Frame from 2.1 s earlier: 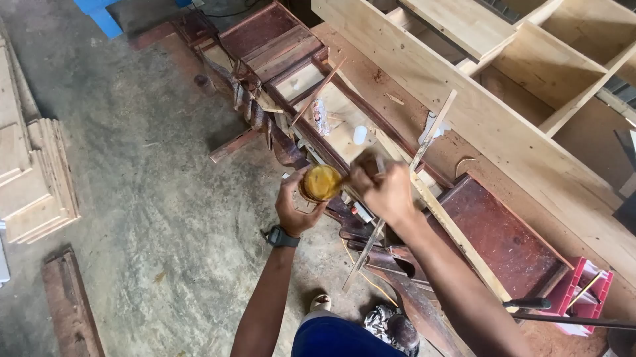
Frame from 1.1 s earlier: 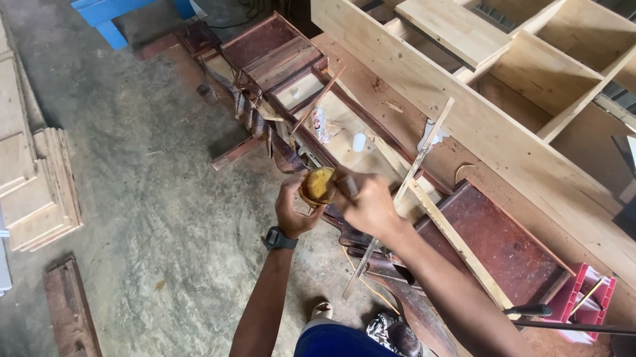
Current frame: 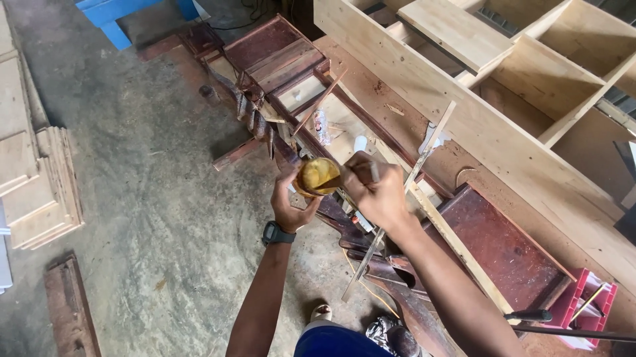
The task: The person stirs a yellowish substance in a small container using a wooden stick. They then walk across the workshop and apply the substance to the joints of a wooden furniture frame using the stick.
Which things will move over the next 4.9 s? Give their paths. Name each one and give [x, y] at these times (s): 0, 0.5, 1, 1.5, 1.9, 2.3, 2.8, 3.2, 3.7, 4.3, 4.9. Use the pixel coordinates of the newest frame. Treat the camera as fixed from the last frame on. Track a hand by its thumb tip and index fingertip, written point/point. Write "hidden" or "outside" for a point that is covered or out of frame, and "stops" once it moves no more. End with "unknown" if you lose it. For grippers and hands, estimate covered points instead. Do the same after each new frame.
small jar of yellow glue: [318, 178] [294, 185] [300, 196] [299, 199] [303, 199] [301, 200] [312, 193] [318, 191] [320, 188] [326, 186] [319, 192]
tapered wooden stirring stick: [346, 178] [329, 188] [329, 202] [328, 209] [339, 205] [323, 224] [353, 183] [361, 180] [366, 180] [370, 175] [353, 192]
left hand: [320, 193]/[295, 171] [275, 199]/[276, 176] [276, 191]/[290, 183] [275, 190]/[288, 179] [276, 190]/[289, 179] [276, 191]/[290, 180] [290, 183]/[301, 179] [295, 179]/[308, 178] [295, 173]/[311, 177] [302, 170]/[318, 177] [294, 178]/[306, 175]
right hand: [342, 173]/[349, 189] [333, 191]/[337, 196] [324, 204]/[330, 210] [326, 203]/[331, 222] [337, 206]/[336, 208] [314, 228]/[315, 226] [359, 171]/[356, 177] [369, 171]/[364, 176] [382, 167]/[376, 171] [385, 163]/[377, 166] [363, 196]/[359, 196]

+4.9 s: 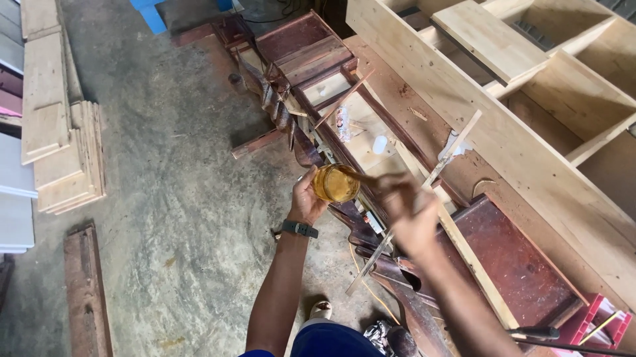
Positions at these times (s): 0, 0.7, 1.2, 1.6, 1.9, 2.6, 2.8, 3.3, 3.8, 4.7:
small jar of yellow glue: [336, 183] [321, 187] [326, 186] [329, 178] [332, 181] [329, 185] [330, 188] [323, 180] [326, 181] [325, 185]
tapered wooden stirring stick: [373, 182] [360, 190] [361, 188] [361, 174] [366, 173] [354, 174] [357, 181] [355, 180] [357, 187] [348, 209]
left hand: [314, 167]/[325, 166] [302, 172]/[317, 166] [306, 171]/[319, 167] [309, 164]/[323, 161] [311, 165]/[323, 164] [315, 171]/[327, 167] [310, 175]/[320, 170] [306, 164]/[318, 161] stops
right hand: [382, 188]/[378, 187] [361, 187]/[362, 190] [359, 187]/[357, 187] [353, 172]/[353, 180] [358, 172]/[356, 172] [344, 173]/[342, 177] [354, 175]/[354, 178] [356, 170]/[357, 199] [347, 188]/[349, 191] [336, 212]/[334, 211]

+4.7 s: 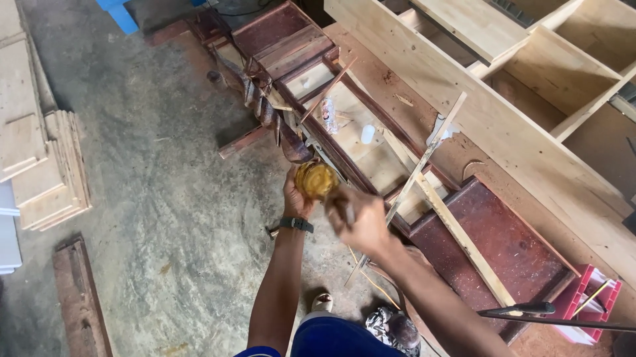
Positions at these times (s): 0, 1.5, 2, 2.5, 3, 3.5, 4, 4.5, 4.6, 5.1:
small jar of yellow glue: [315, 180] [319, 186] [321, 182] [324, 184] [318, 185] [318, 186] [324, 192] [327, 184] [322, 184] [323, 189]
tapered wooden stirring stick: [340, 204] [341, 207] [360, 202] [366, 198] [354, 210] [350, 215] [363, 207] [355, 206] [355, 204] [354, 184]
left hand: [293, 165]/[310, 160] [300, 170]/[315, 163] [302, 167]/[319, 161] [306, 166]/[321, 160] [300, 168]/[316, 162] [298, 170]/[317, 161] [305, 173]/[321, 166] [309, 169]/[323, 165] [303, 169]/[318, 164] [309, 173]/[324, 169]
right hand: [328, 209]/[326, 208] [337, 206]/[337, 208] [360, 200]/[358, 205] [364, 199]/[363, 201] [354, 207]/[353, 210] [354, 217]/[353, 219] [363, 207]/[363, 204] [350, 209]/[351, 209] [355, 206]/[356, 203] [346, 182]/[345, 180]

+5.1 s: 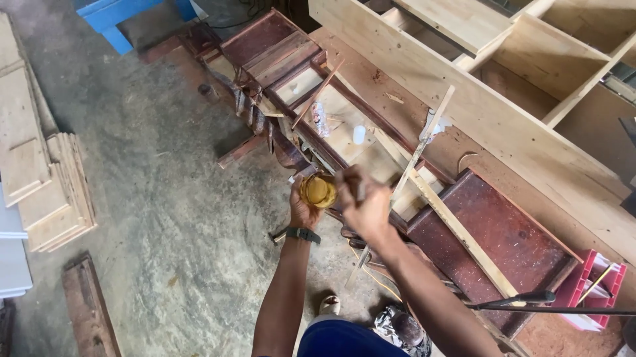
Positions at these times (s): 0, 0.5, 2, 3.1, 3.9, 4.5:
small jar of yellow glue: [318, 191] [311, 190] [350, 228] outside outside outside
tapered wooden stirring stick: [344, 184] [335, 195] [389, 275] outside outside outside
left hand: [303, 177]/[317, 172] [291, 177]/[305, 173] [339, 211]/[355, 212] outside outside outside
right hand: [336, 184]/[335, 182] [329, 196]/[328, 194] [382, 270]/[383, 269] outside [581, 314]/[600, 302] [571, 348]/[561, 328]

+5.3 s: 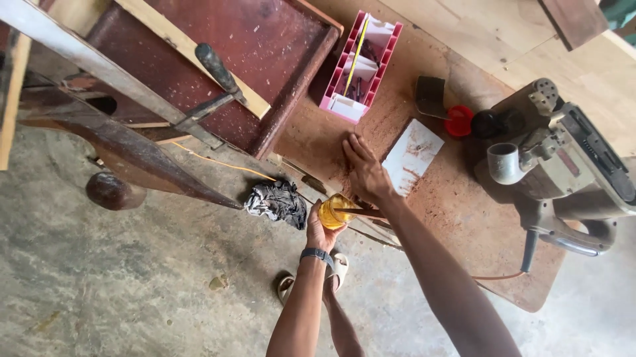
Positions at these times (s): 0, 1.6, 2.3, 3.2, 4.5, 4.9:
small jar of yellow glue: [335, 212] outside outside outside hidden hidden
tapered wooden stirring stick: [361, 212] outside outside outside hidden hidden
left hand: [320, 198]/[328, 202] outside outside outside unknown
right hand: [357, 173]/[344, 143] [11, 225]/[44, 213] outside outside outside outside

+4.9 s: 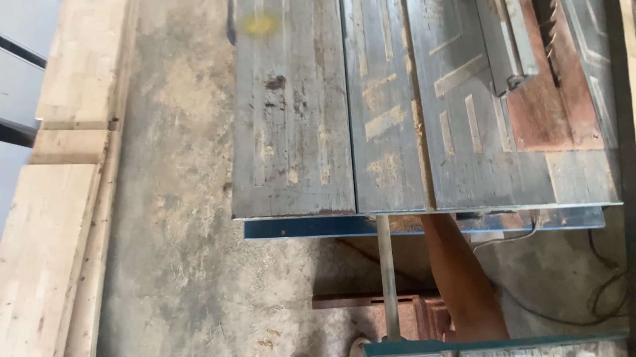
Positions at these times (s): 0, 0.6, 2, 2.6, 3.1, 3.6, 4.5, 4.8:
right hand: [397, 182]/[403, 183] [415, 273]/[420, 296] unknown

